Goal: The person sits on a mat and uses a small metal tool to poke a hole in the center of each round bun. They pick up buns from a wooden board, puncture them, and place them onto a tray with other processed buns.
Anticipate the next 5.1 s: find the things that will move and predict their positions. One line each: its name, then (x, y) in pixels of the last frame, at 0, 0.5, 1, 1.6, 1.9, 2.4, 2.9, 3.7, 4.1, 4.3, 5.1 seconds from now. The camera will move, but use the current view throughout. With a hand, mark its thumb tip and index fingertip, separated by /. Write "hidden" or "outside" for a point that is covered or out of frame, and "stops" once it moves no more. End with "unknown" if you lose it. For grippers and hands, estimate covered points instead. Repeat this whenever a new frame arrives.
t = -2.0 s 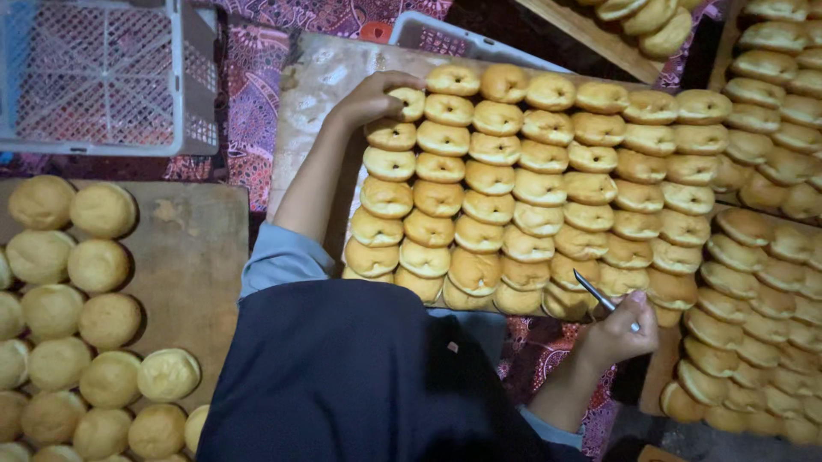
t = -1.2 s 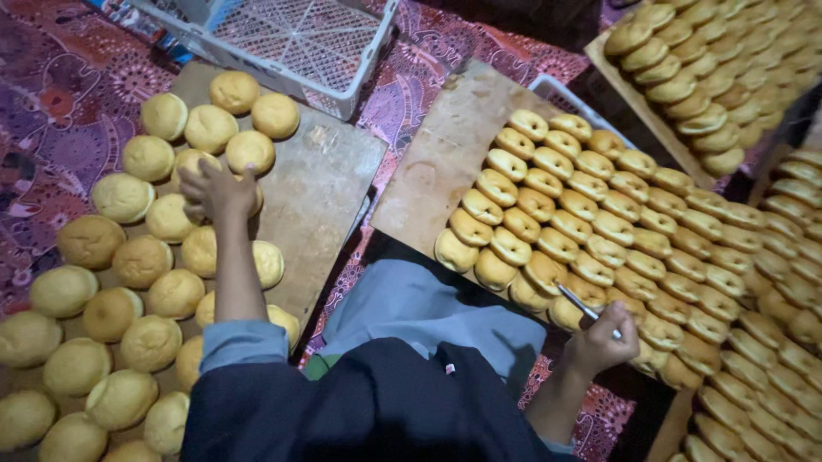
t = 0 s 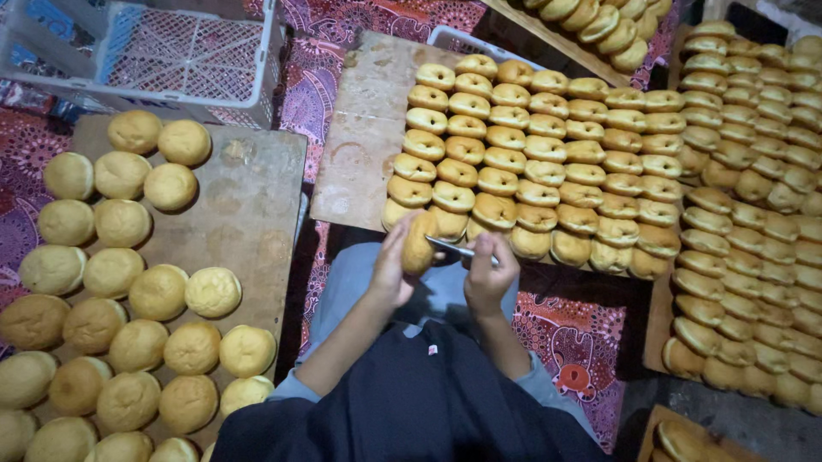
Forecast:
small metal poking tool: (459, 249) (483, 261) hidden hidden hidden (554, 175) (573, 187) (393, 216) (411, 251) (427, 243) hidden
round golden bun: (419, 244) (416, 246) (430, 265) (421, 257) (427, 234) (414, 38) (432, 27) (424, 48) stops
round pale yellow bun: (213, 291) (213, 291) (213, 291) (213, 291) (213, 291) (213, 291) (213, 291) (208, 271) (286, 244) (339, 232) (388, 249)
left hand: (405, 224)/(418, 213) (389, 225)/(412, 209) (432, 242)/(434, 230) (424, 232)/(430, 225) (423, 214)/(425, 206) (416, 76)/(420, 40) (408, 49)/(413, 17) (219, 276)/(175, 283) (279, 247)/(257, 231) (319, 233)/(318, 210) (388, 236)/(388, 217)
right hand: (484, 235)/(471, 246) (507, 251)/(498, 260) (458, 257)/(457, 270) (442, 238)/(444, 255) (450, 210)/(451, 223) (585, 163)/(568, 171) (602, 176)/(585, 190) (401, 220)/(396, 214) (420, 248)/(416, 245) (430, 250)/(430, 239) (424, 233)/(424, 246)

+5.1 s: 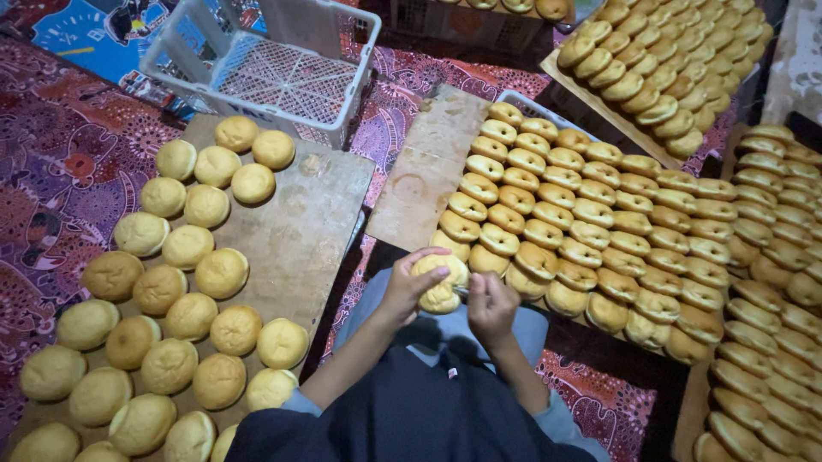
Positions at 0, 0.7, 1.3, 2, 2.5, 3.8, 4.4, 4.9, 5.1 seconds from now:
round pale yellow bun: (439, 282) (438, 286) (439, 282) (436, 285) (431, 290) (415, 276) (409, 234) (400, 236) (399, 226)
left hand: (445, 270)/(447, 252) (448, 271)/(450, 257) (447, 267)/(451, 254) (443, 266)/(445, 254) (433, 267)/(437, 261) (426, 300)/(417, 257) (403, 261)/(410, 220) (394, 254)/(404, 223) (392, 249)/(400, 214)
right hand: (479, 274)/(476, 286) (459, 274)/(458, 288) (463, 271)/(459, 280) (461, 270)/(462, 283) (449, 273)/(448, 281) (437, 257)/(442, 264) (395, 332)/(372, 320) (440, 332)/(450, 328) (445, 328)/(455, 326)

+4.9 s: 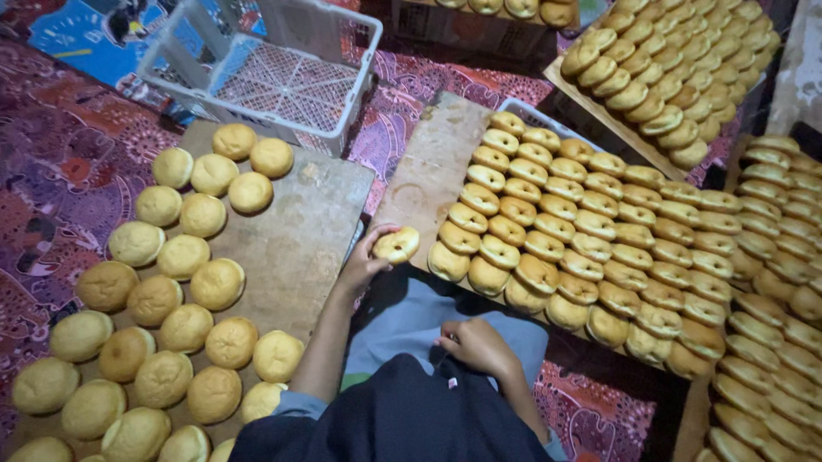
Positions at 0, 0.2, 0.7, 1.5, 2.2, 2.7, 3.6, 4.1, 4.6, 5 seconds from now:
small metal poking tool: hidden hidden hidden hidden hidden (387, 306) (432, 263) (439, 276) (445, 288) (462, 287)
round golden bun: (271, 157) (271, 157) (271, 157) (271, 157) (257, 146) (280, 134) (379, 244) (407, 277) (416, 283) (423, 293)
left hand: (390, 262)/(399, 230) (388, 256)/(396, 221) (389, 256)/(397, 220) (400, 261)/(421, 218) (284, 168)/(261, 156) (299, 151)/(269, 139) (369, 238)/(369, 219) (418, 272)/(418, 248) (425, 278)/(424, 260) (433, 277)/(433, 262)
right hand: (436, 340)/(446, 337) (440, 337)/(451, 335) (443, 328)/(451, 325) (445, 328)/(451, 324) (418, 316)/(422, 309) (392, 305)/(393, 301) (443, 268)/(444, 263) (435, 269)/(439, 278) (454, 280)/(452, 286) (447, 274)/(449, 286)

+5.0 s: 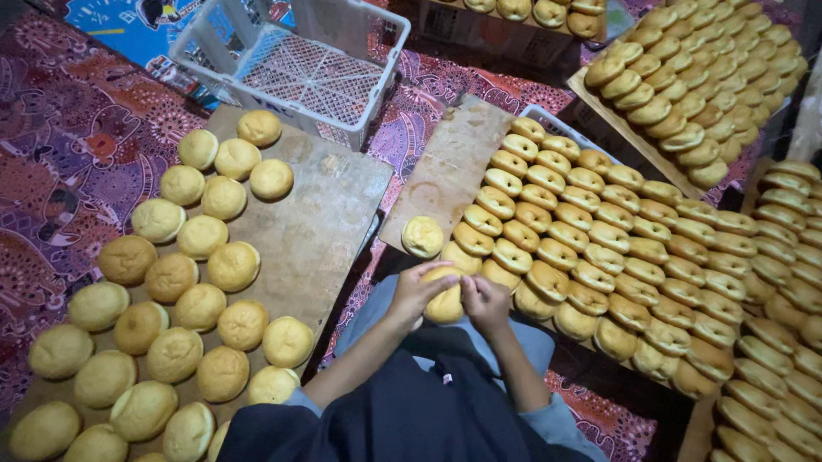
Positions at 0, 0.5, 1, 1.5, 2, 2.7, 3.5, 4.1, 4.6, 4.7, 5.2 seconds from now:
small metal poking tool: (482, 291) (502, 291) (520, 291) (544, 299) (442, 282) (499, 302) (503, 279) (506, 264) (563, 279) (553, 281) (469, 278)
round golden bun: (443, 294) (445, 305) (445, 242) (440, 217) stops
round golden bun: (271, 178) (271, 178) (271, 178) (271, 178) (358, 201) (454, 269) (454, 292) (461, 244) (452, 199) stops
left hand: (453, 279)/(453, 265) (449, 285)/(452, 278) (442, 263)/(458, 227) (342, 169)/(330, 156) (364, 203)/(336, 187) (456, 256)/(450, 236) (461, 272)/(462, 261) (460, 261)/(469, 221) (424, 184)/(435, 169) (387, 173)/(393, 161) (237, 153)/(205, 167)
right hand: (467, 277)/(467, 289) (463, 283)/(465, 290) (541, 283)/(534, 286) (566, 290)/(554, 297) (463, 266)/(459, 274) (524, 300)/(516, 304) (477, 281)/(476, 291) (525, 252)/(521, 256) (576, 281)/(569, 280) (557, 290)/(556, 283) (474, 286)/(475, 279)

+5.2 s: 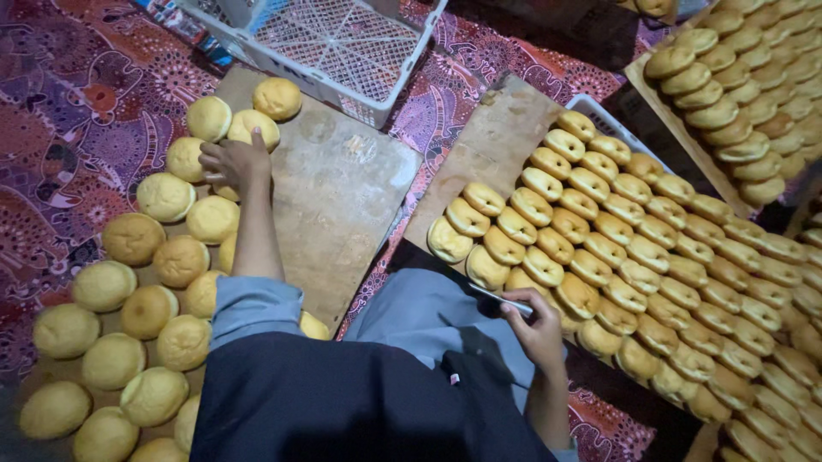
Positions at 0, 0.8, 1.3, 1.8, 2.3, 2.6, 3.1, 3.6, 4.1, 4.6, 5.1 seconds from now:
small metal poking tool: (498, 298) (506, 324) (524, 334) (553, 323) (580, 312) (595, 306) (624, 327) (605, 307) (518, 276) (537, 307) hidden
round golden bun: (253, 131) (473, 295) (494, 321) (493, 316) (504, 297) (500, 220) (503, 189) stops
round golden bun: (277, 99) (277, 99) (277, 99) (277, 99) (277, 99) (277, 99) (277, 99) (277, 99) (366, 135) (486, 286) (509, 346)
left hand: (258, 133)/(224, 145) (483, 290)/(483, 259) (506, 309)/(506, 290) (501, 301)/(503, 287) (520, 323)/(513, 276) (492, 238)/(520, 204) (498, 195)/(510, 177) (433, 131)/(426, 104) (362, 132)/(330, 117) (482, 268)/(482, 245) (520, 338)/(529, 309)
right hand: (504, 306)/(505, 299) (523, 325)/(525, 333) (541, 328)/(538, 333) (526, 306)/(524, 312) (525, 289)/(523, 298) (623, 298)/(607, 302) (655, 321)/(638, 325) (627, 303)/(618, 303) (526, 284)/(524, 272) (555, 322)/(554, 315) (547, 343)/(545, 350)

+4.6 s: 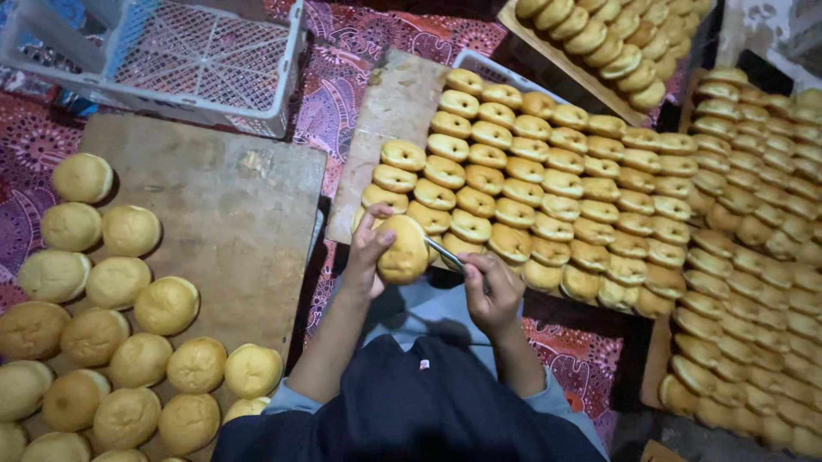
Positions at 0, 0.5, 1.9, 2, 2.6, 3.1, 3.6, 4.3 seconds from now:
small metal poking tool: (448, 254) hidden (485, 197) (520, 199) (522, 204) (415, 215) (442, 256) (473, 278)
round golden bun: (401, 249) (439, 297) (432, 175) (419, 136) (414, 131) stops
round golden bun: (82, 178) (82, 178) (82, 178) (82, 178) (60, 163) (225, 148) (394, 236) (439, 273)
left hand: (392, 233)/(389, 212) (446, 289)/(451, 260) (429, 197)/(445, 153) (416, 157)/(435, 123) (130, 136)/(109, 128) (216, 143)/(186, 127) (394, 223)/(392, 198) (445, 260)/(446, 244)
right hand: (468, 262)/(464, 257) (469, 284)/(470, 291) (509, 186)/(503, 194) (544, 186)/(532, 195) (539, 201)/(530, 205) (431, 215)/(428, 212) (453, 257)/(452, 257) (480, 269)/(476, 273)

